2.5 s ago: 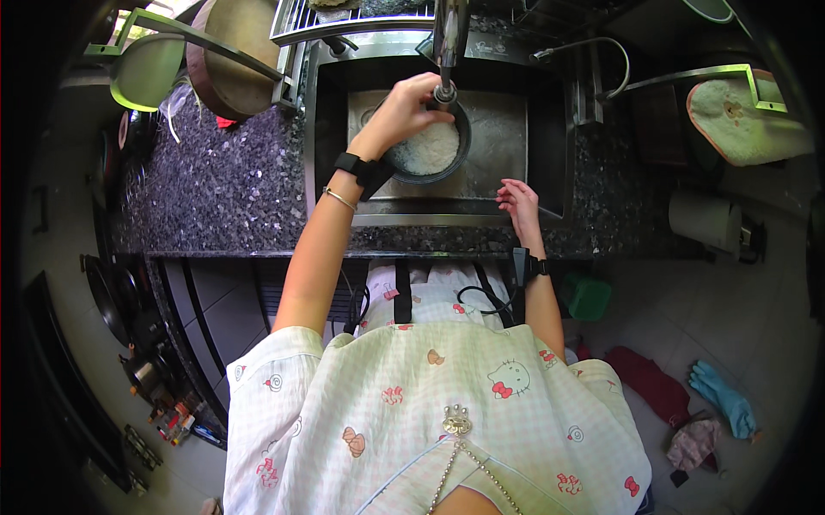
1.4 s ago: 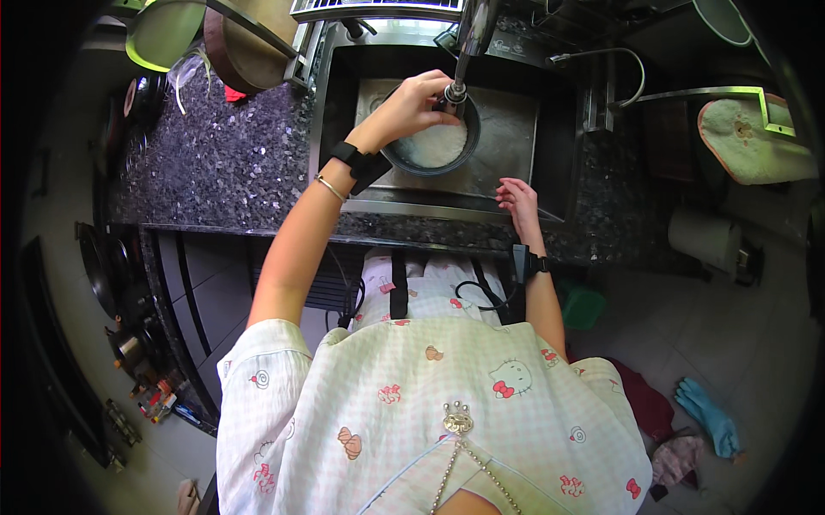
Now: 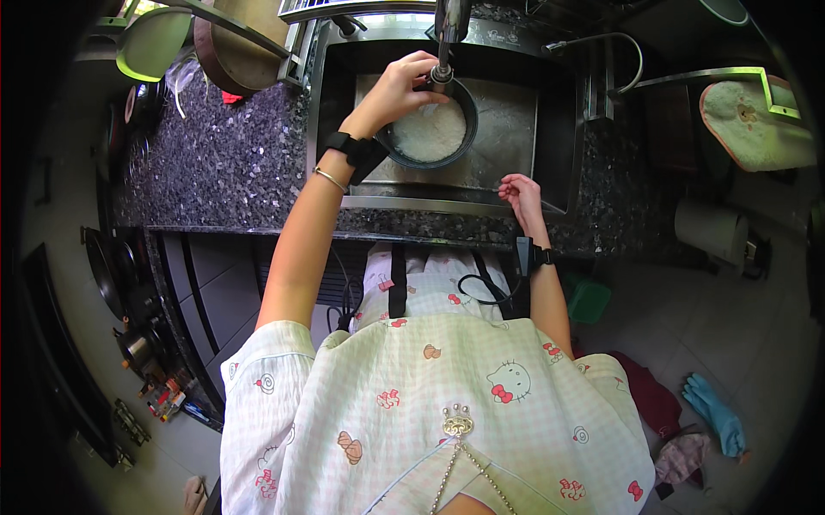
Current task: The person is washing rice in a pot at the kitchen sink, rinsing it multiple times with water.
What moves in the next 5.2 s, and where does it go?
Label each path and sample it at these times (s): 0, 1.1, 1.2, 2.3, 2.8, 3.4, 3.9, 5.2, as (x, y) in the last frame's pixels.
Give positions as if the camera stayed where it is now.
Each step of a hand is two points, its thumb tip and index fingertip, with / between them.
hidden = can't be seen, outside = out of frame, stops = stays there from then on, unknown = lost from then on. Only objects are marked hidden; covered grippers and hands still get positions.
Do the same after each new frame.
chrome pull-out faucet spray head: (440, 80) (455, 90) (451, 88) (468, 98) (450, 91) (454, 92) (467, 67) (463, 84)
left hand: (443, 100)/(451, 73) (459, 107)/(461, 81) (454, 106)/(456, 79) (466, 110)/(464, 81) (380, 165)/(369, 147) (345, 213)/(337, 209) (339, 223)/(319, 201) (342, 232)/(334, 218)
right hand: (510, 181)/(503, 177) (505, 177)/(498, 175) (503, 176)/(497, 175) (488, 104)/(484, 76) (455, 93)/(457, 74) (455, 90)/(461, 73) (466, 75)/(474, 56) (464, 82)/(473, 63)

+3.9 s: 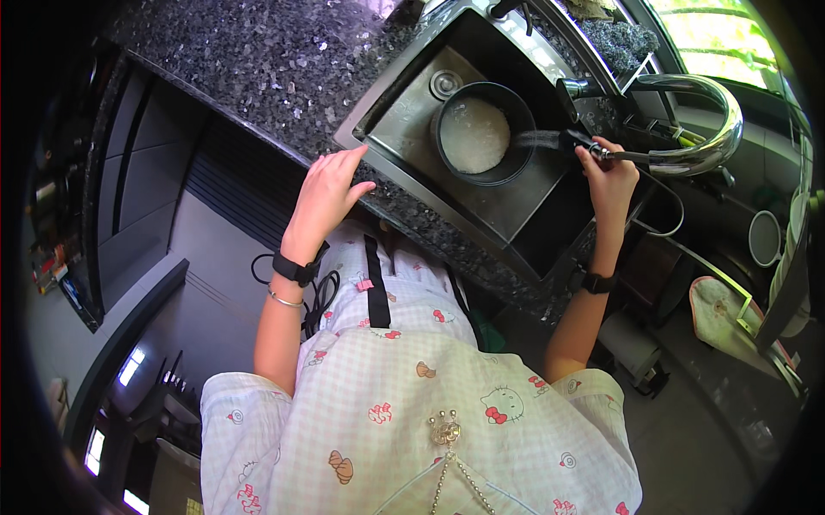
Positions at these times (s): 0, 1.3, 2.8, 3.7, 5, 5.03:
chrome pull-out faucet spray head: (584, 144) (569, 152) (574, 145) (560, 154) (567, 146) (566, 147)
left hand: (370, 182)/(364, 146) (361, 191)/(361, 172) (372, 190)/(371, 175) (374, 185)/(374, 169) (382, 190)/(385, 174) (381, 190)/(384, 175)
right hand: (579, 150)/(594, 141) (575, 153)/(588, 144) (574, 150)/(587, 140) (565, 153)/(577, 143) stops

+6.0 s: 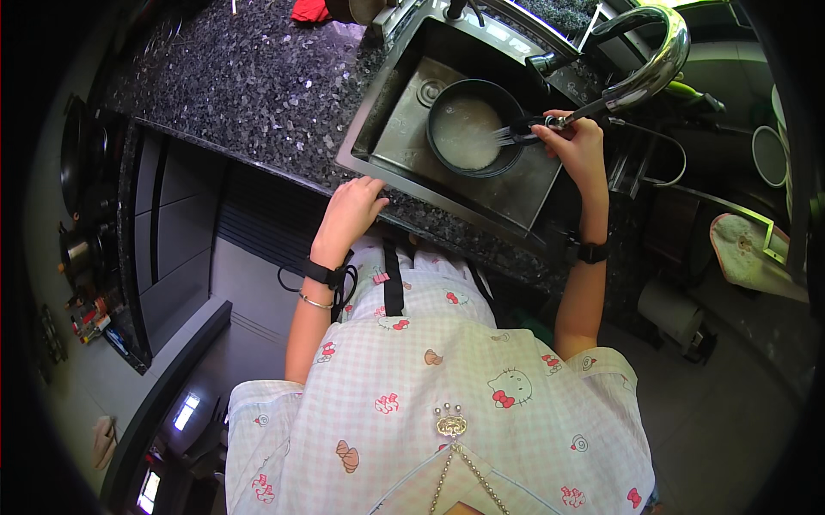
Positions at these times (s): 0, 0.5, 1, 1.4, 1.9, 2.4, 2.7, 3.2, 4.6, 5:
chrome pull-out faucet spray head: (532, 126) (548, 113) (541, 101) (541, 99) (535, 97) (531, 107) (542, 130) (548, 109) (558, 121) (548, 100)
right hand: (536, 128)/(546, 119) (544, 116)/(561, 105) (541, 103)/(554, 91) (533, 103)/(549, 93) (526, 99)/(544, 99) (523, 106)/(534, 104) (530, 131)/(540, 133) (538, 109)/(550, 109) (550, 114)/(565, 109) (538, 96)/(548, 97)

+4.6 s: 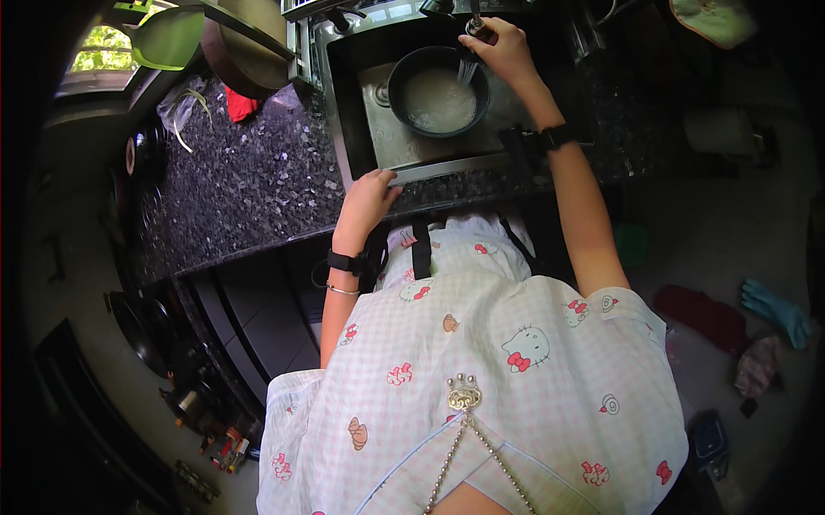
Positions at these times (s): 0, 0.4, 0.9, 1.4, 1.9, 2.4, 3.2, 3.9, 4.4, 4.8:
chrome pull-out faucet spray head: (474, 35) (453, 27) (453, 36) (451, 51) (475, 36) (467, 39) (468, 36) (468, 30) (475, 23) (472, 41)
left hand: (398, 190)/(393, 177) (400, 187)/(396, 175) (366, 179)/(360, 167) (322, 213)/(313, 205) (342, 206)/(336, 200) (403, 307)/(402, 308) (417, 323)/(417, 325) (420, 332)/(420, 333) (419, 335)/(420, 335) (330, 298)/(331, 295)
right hand: (463, 35)/(472, 22) (441, 30)/(452, 25) (450, 34)/(450, 29) (454, 40)/(455, 36) (470, 32)/(477, 30) (463, 36)/(468, 35) (467, 33)/(470, 28) (468, 23)/(469, 16) (474, 24)/(474, 16) (465, 37)/(472, 36)

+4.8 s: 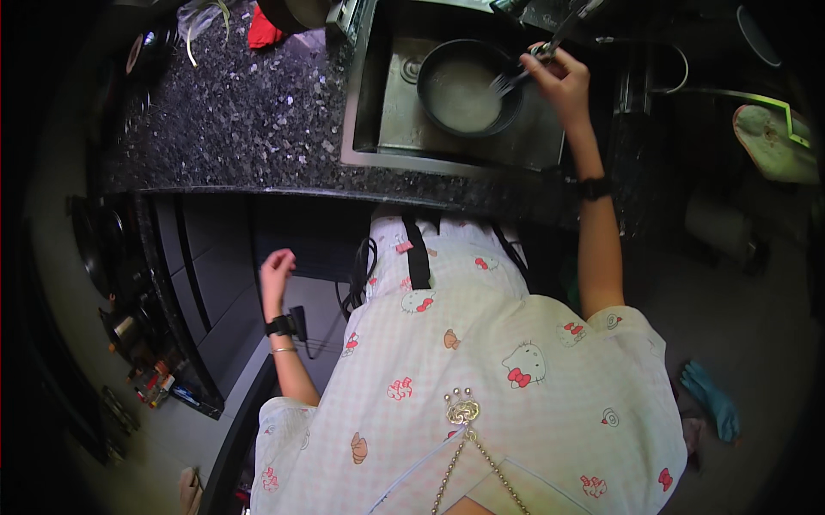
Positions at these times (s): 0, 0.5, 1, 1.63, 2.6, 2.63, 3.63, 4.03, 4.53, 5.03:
dark round pot: (469, 88) (469, 88) (469, 88) (469, 88) (475, 109) (478, 111) (507, 120) (505, 116) (502, 117) (513, 109)
chrome pull-out faucet spray head: (528, 63) (526, 44) stops
white rice: (464, 95) (464, 95) (464, 95) (464, 95) (472, 137) (474, 139) (483, 147) (494, 129) (485, 133) (488, 135)
left hand: (290, 255)/(292, 252) (458, 119)/(452, 105) (404, 165)/(398, 159) (398, 122)/(390, 118) (439, 111)/(433, 110) (441, 112)/(435, 107) (475, 128)/(462, 94) (462, 126)/(460, 95) (452, 126)/(456, 96) (468, 119)/(474, 80)
right hand: (523, 56)/(528, 57) (523, 40)/(530, 35) (517, 67)/(512, 66) (481, 73)/(475, 77) (468, 146)/(466, 152) (471, 144)/(466, 149) (470, 145)/(461, 150) (481, 127)/(474, 129) (476, 125)/(467, 125) (477, 118)/(482, 103)

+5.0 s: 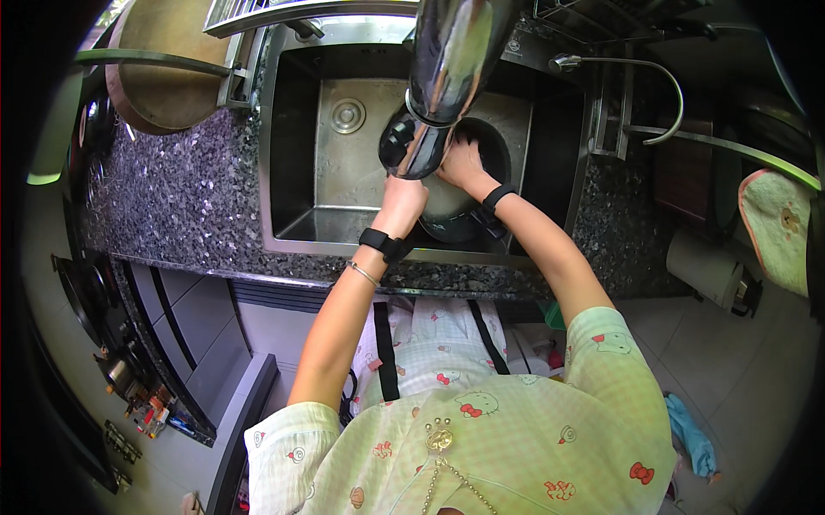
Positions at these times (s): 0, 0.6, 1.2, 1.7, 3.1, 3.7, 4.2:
white rice: (445, 189) (434, 211) (443, 187) stops
left hand: (411, 182)/(414, 132) (411, 187)/(408, 139) stops
right hand: (434, 166)/(441, 146) (412, 193)/(408, 202) (423, 173)/(424, 179) (423, 174)/(419, 163) (429, 179)/(421, 178) (431, 167)/(436, 148) (415, 201)/(421, 205)

